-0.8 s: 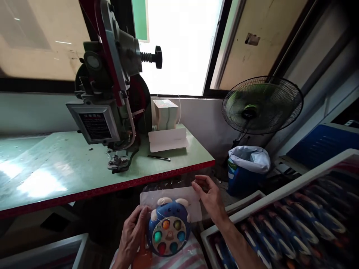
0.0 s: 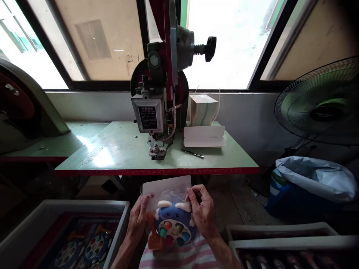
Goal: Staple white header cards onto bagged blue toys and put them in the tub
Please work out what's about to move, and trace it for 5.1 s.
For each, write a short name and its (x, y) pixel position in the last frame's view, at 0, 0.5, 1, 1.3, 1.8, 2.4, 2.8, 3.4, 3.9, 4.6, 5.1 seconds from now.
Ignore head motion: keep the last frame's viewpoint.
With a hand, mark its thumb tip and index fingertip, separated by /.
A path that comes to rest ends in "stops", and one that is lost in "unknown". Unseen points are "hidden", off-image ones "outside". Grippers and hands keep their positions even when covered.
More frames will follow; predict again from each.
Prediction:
white header card with printed front: (167, 191) (162, 187) (165, 178) (164, 177) (163, 175) (162, 177) (160, 185) (161, 182) (161, 181) (168, 145) (171, 143)
bagged blue toy with orange hammer: (174, 223) (171, 219) (173, 217) (172, 216) (172, 215) (170, 218) (169, 217) (170, 217) (170, 216) (172, 177) (173, 172)
left hand: (146, 199)/(153, 198) (142, 195)/(145, 188) (142, 190)/(139, 183) (139, 189)/(141, 187) (141, 185)/(141, 186) (138, 187)/(139, 181) (135, 190)/(137, 190) (137, 193)/(140, 184) (140, 193)/(140, 186) (149, 146)/(145, 147) (150, 142)/(145, 144)
right hand: (189, 189)/(189, 194) (190, 182)/(188, 185) (189, 179)/(190, 182) (189, 179)/(189, 182) (189, 177)/(191, 181) (190, 180)/(188, 166) (189, 180)/(186, 182) (187, 179)/(184, 177) (187, 177)/(187, 175) (189, 145)/(193, 146) (188, 141)/(192, 142)

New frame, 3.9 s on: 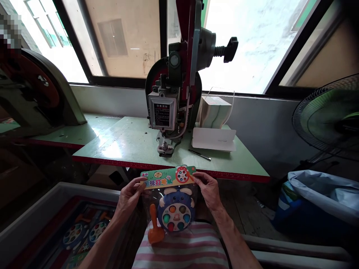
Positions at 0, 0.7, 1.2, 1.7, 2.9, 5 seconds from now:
white header card with printed front: (168, 177) (177, 143) (180, 141) (164, 138) (143, 141) hidden
bagged blue toy with orange hammer: (174, 211) (177, 174) (179, 170) (167, 166) (149, 170) hidden
white header card with printed front: (214, 139) (214, 139) (214, 139) (214, 139) (214, 139) (215, 131)
left hand: (148, 185)/(148, 179) (159, 142)/(155, 143) (161, 138)/(155, 139) (146, 139)/(140, 140) (134, 147)/(135, 149) (152, 198)/(153, 191)
right hand: (194, 177)/(193, 175) (198, 145)/(202, 146) (198, 142)/(201, 143) (185, 137)/(188, 138) (166, 148)/(167, 150) (231, 125)/(229, 128)

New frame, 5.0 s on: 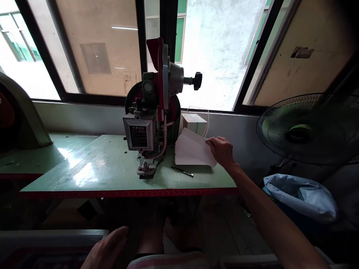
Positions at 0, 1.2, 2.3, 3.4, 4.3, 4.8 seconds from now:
white header card with printed front: (194, 149) hidden (161, 245) (152, 223) (147, 210) (145, 208)
bagged blue toy with orange hammer: hidden outside (214, 244) (154, 268) (151, 264) (150, 263)
right hand: (208, 142)/(207, 145) outside (238, 219)/(238, 205) (176, 211)/(175, 218) (173, 211)/(175, 214) (176, 207)/(177, 211)

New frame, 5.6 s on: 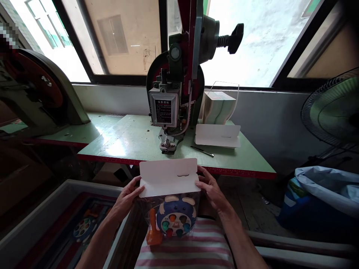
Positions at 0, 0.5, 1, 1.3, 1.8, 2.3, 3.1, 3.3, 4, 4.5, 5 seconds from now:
white header card with printed front: (169, 177) (168, 183) (169, 180) (171, 170) (180, 140) (181, 137) (166, 136) (165, 137) (147, 139) (141, 161) outside
bagged blue toy with orange hammer: (174, 217) (174, 215) (174, 216) (175, 198) (180, 168) (180, 167) (167, 166) (169, 165) (152, 169) (159, 191) (76, 243)
left hand: (146, 186)/(146, 177) (145, 190)/(147, 188) (150, 188)/(150, 183) (150, 177)/(149, 175) (161, 137)/(156, 137) (162, 136)/(157, 136) (147, 137)/(143, 138) (154, 140)/(156, 143) (138, 145)/(138, 145) (135, 173)/(141, 172) outside/(79, 261)
right hand: (196, 181)/(195, 167) (196, 183)/(192, 179) (193, 180)/(192, 177) (197, 170)/(198, 168) (199, 141)/(202, 141) (200, 139)/(203, 139) (185, 137)/(190, 136) (185, 135)/(189, 136) (167, 144)/(166, 148) (162, 157)/(165, 162) (156, 197)/(158, 199)

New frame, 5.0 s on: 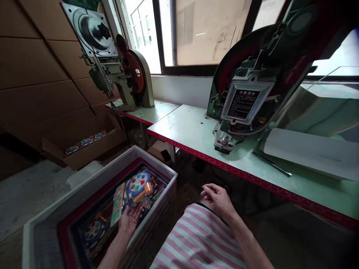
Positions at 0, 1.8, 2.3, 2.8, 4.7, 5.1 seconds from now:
white header card with printed front: (118, 204) hidden hidden hidden (189, 200) (189, 200)
white header card with printed front: (311, 153) (278, 218) (278, 220) (279, 221) (216, 187) (218, 174)
left hand: (137, 205)/(138, 200) (258, 200)/(258, 198) unknown
right hand: (204, 186)/(203, 189) (318, 211)/(305, 209) unknown

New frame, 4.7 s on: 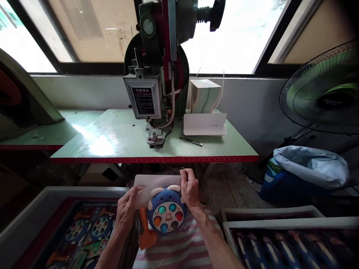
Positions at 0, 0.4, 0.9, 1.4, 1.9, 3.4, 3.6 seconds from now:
white header card with printed front: (157, 187) (154, 174) (158, 169) (157, 166) (159, 170) (160, 170) (163, 153)
bagged blue toy with orange hammer: (165, 213) (165, 211) (166, 210) (166, 209) (167, 212) (166, 204) (166, 177)
right hand: (184, 170)/(182, 173) (183, 171)/(183, 173) (183, 171)/(184, 171) (184, 168)/(186, 172) (185, 172)/(185, 157) (186, 167)/(189, 165) (189, 152)/(194, 152)

